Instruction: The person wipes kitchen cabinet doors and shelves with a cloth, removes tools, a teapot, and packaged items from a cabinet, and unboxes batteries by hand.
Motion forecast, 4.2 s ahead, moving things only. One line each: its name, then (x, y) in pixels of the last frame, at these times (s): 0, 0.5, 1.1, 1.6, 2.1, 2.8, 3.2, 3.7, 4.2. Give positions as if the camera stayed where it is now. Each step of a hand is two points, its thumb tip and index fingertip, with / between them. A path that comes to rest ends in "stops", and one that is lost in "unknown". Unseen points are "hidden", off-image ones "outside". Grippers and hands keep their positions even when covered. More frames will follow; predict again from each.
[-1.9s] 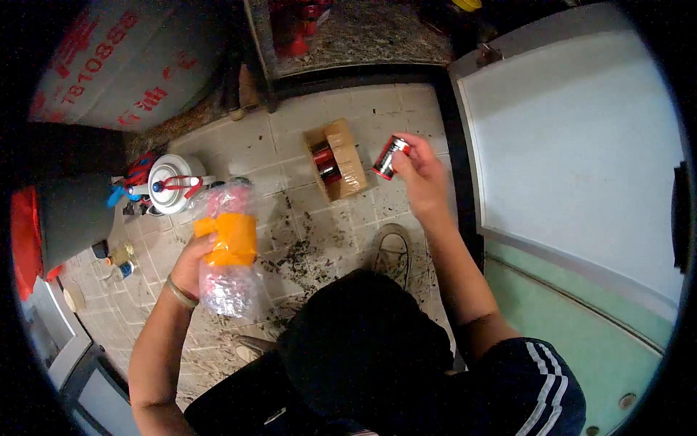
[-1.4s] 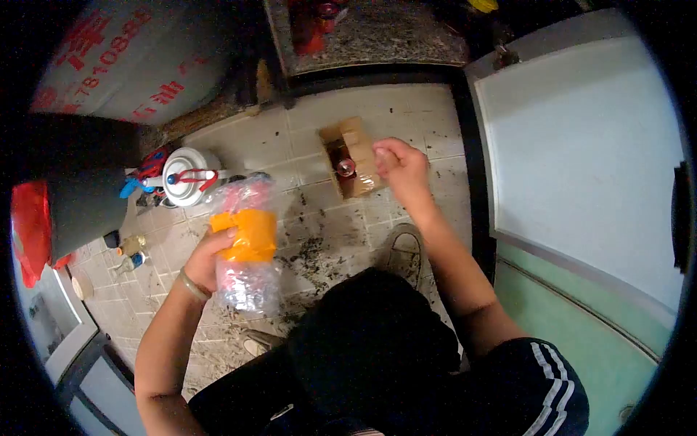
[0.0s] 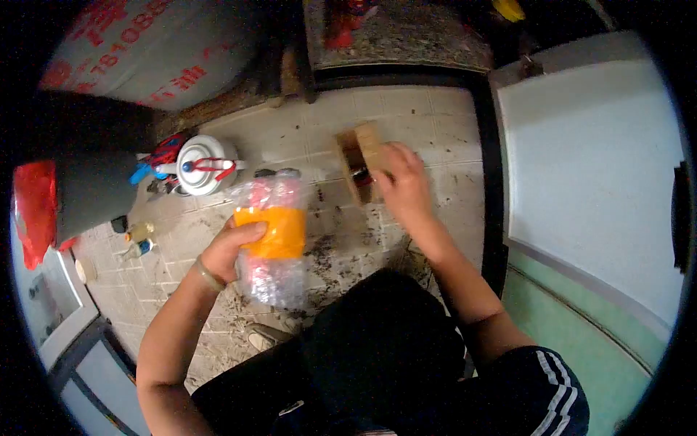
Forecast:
bubble wrap pouch with yellow tape: (272, 238) (286, 233) (283, 230) (189, 191) (239, 225) (284, 277) (280, 246) (282, 217) (283, 196)
red battery twin pack: hidden (282, 269) hidden hidden (329, 242) (319, 229) (334, 222) (334, 195) (342, 153)
red battery twin pack: hidden (290, 190) (290, 196) (154, 159) (231, 200) (260, 201) (278, 202) hidden hidden
grey cleaning cloth: hidden hidden hidden hidden hidden hidden hidden (240, 261) (250, 248)
left hand: (265, 227)/(279, 214) (283, 236)/(283, 200) (285, 236)/(273, 186) (155, 187)/(180, 167) (234, 229)/(224, 193) (286, 261)/(297, 252) (250, 203)/(284, 217) (239, 175)/(260, 198) (236, 180)/(257, 185)
right hand: (381, 170)/(389, 146) (303, 246)/(296, 204) (304, 220)/(298, 177) (300, 260)/(290, 257) (329, 251)/(313, 222) (305, 249)/(298, 214) (312, 219)/(310, 198) (285, 170)/(295, 187) (343, 144)/(333, 143)

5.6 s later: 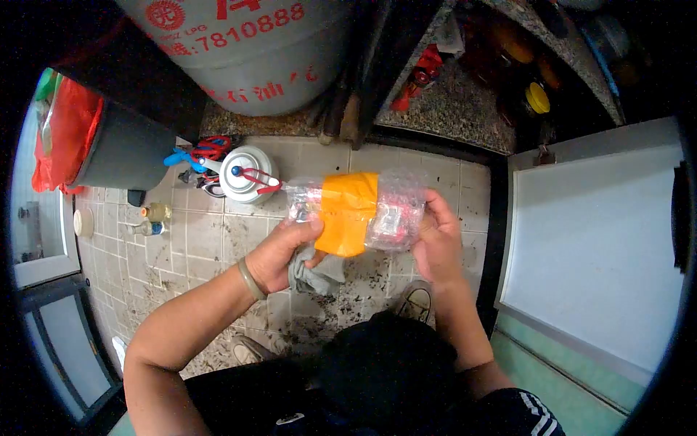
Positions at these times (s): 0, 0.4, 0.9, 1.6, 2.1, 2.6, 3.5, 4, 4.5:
bubble wrap pouch with yellow tape: (355, 213) (361, 220) (366, 210) (432, 254) (392, 224) (390, 222) (374, 236) (378, 233) (381, 227)
red battery twin pack: (393, 219) (386, 231) hidden hidden hidden hidden hidden hidden hidden
red battery twin pack: hidden hidden hidden (409, 230) hidden hidden (446, 124) (415, 207) (409, 280)
grey cleaning cloth: (316, 275) (314, 282) (315, 266) hidden hidden hidden (342, 264) (339, 271) hidden
left hand: (316, 211)/(337, 214) (305, 200)/(345, 216) (306, 191)/(339, 205) (401, 232)/(398, 220) (368, 198)/(367, 180) (385, 211)/(379, 190) (358, 224)/(360, 234) (369, 226)/(352, 231) (379, 262)/(372, 243)
right hand: (410, 212)/(416, 186) (423, 206)/(417, 192) (428, 197)/(439, 160) (443, 280)/(455, 264) (401, 249)/(409, 222) (398, 250)/(403, 216) (453, 136)/(455, 119) (424, 221)/(428, 188) (424, 279)/(413, 268)

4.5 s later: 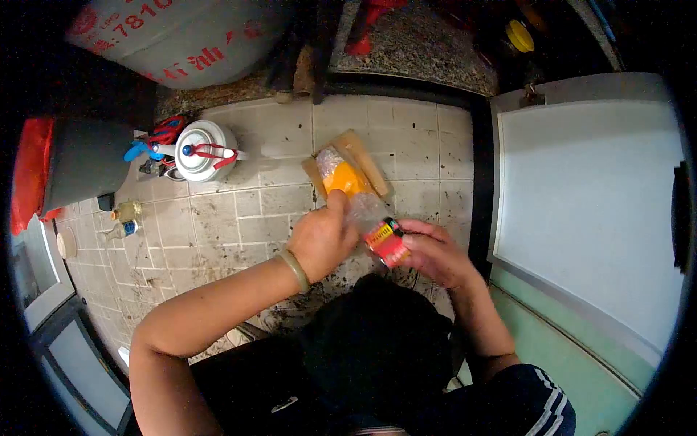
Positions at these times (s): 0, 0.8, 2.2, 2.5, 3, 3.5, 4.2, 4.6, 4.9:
bubble wrap pouch with yellow tape: (348, 185) (348, 185) (323, 187) (335, 176) (335, 181) (332, 187) (332, 186) (335, 194) (263, 262)
small cardboard box: (346, 168) (346, 168) (346, 168) (346, 168) (346, 168) (346, 168) (346, 168) (339, 174) (266, 241)
red battery twin pack: (388, 242) (387, 228) (374, 202) (370, 199) (362, 203) (359, 209) (361, 205) (266, 208) (215, 210)
grey cleaning cloth: hidden hidden hidden hidden hidden hidden hidden (327, 241) (266, 327)
left hand: (352, 225)/(341, 205) (355, 228)/(350, 203) (362, 226)/(350, 206) (370, 223)/(352, 195) (354, 226)/(339, 193) (346, 232)/(324, 214) (337, 233)/(325, 223) (332, 200)/(341, 198) (257, 275)/(274, 273)
right hand: (404, 241)/(392, 228) (404, 218)/(387, 213) (374, 215)/(382, 193) (369, 213)/(383, 182) (359, 220)/(367, 186) (359, 230)/(370, 193) (361, 215)/(374, 189) (354, 229)/(370, 183) (325, 284)/(302, 236)

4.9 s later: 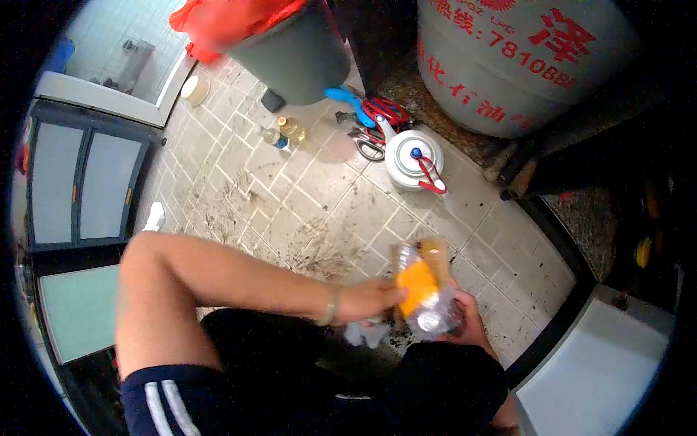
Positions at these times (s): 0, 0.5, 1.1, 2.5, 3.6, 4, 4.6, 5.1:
bubble wrap pouch with yellow tape: (421, 290) (317, 152) (315, 140) stops
small cardboard box: (423, 272) (318, 148) (319, 140) stops
red battery twin pack: (407, 218) (340, 160) (319, 148) stops
grey cleaning cloth: (367, 332) (306, 197) (304, 250) (637, 312) (622, 290) (616, 295) (614, 289) (599, 270)
left hand: (410, 295)/(405, 299) (311, 157)/(318, 167) (311, 220)/(324, 217) (665, 257)/(663, 264) (653, 233)/(648, 241) (649, 236)/(645, 244) (644, 239)/(642, 246) (629, 212)/(628, 221)
right hand: (433, 335)/(448, 291) (326, 176)/(337, 141) (370, 208)/(371, 176) unknown

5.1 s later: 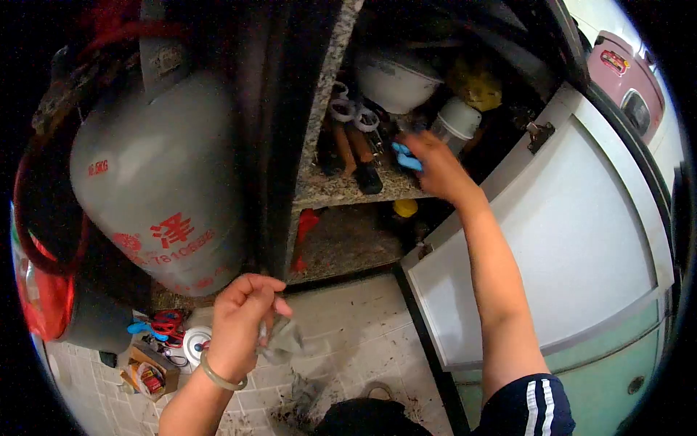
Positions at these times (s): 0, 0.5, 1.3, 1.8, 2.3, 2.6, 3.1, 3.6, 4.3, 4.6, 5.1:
grey cleaning cloth: (280, 341) (302, 352) (312, 379) (311, 383) (301, 387) (299, 385) (285, 381) (272, 379) hidden hidden hidden
bunch of blue-handled and steel utensils: (406, 157) (407, 307) (316, 315) (297, 320) (277, 315) (258, 317) (258, 308) (239, 308) outside outside outside
small knife with yellow label: hidden hidden hidden hidden (411, 169) (293, 319) (308, 349) (292, 344) outside outside outside
green mandoline slicer: hidden hidden hidden hidden hidden hidden hidden (447, 215) (329, 316) (283, 370) (285, 414)
left hand: (267, 290)/(279, 290) (316, 339)/(306, 282) (337, 346)/(334, 337) (319, 355)/(324, 334) (304, 351)/(313, 333) (285, 358)/(302, 330) (275, 351)/(291, 327) (255, 348)/(272, 323) outside outside outside
right hand: (423, 162)/(404, 143) (422, 315)/(414, 282) (324, 335)/(322, 270) (396, 134)/(409, 134) (430, 197)/(440, 183) (335, 332)/(336, 318) (432, 34)/(430, 36) (450, 296)/(441, 258) (294, 357)/(292, 355) outside/(277, 425) outside

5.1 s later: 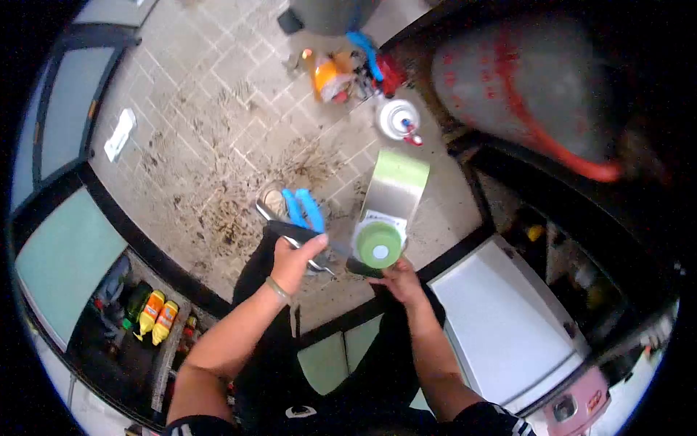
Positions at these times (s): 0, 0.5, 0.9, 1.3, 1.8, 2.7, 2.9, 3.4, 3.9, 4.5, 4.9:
grey cleaning cloth: hidden (297, 418) hidden hidden hidden hidden (639, 336) hidden hidden hidden hidden
bunch of blue-handled and steel utensils: (297, 221) (255, 388) hidden hidden hidden hidden (660, 296) (670, 262) stops
small knife with yellow label: (338, 250) hidden hidden hidden hidden (628, 390) (637, 328) (664, 264) stops
green mandoline slicer: (387, 213) (467, 392) (559, 393) (605, 341) (611, 337) stops
left hand: (318, 243)/(314, 237) (259, 395)/(272, 389) unknown
right hand: (382, 268)/(380, 251) outside/(459, 431) outside/(533, 425) (607, 370)/(603, 353) (647, 336)/(648, 321) (625, 347)/(631, 342) (625, 341)/(631, 336) (624, 338)/(631, 333) (637, 344)/(653, 336) unknown

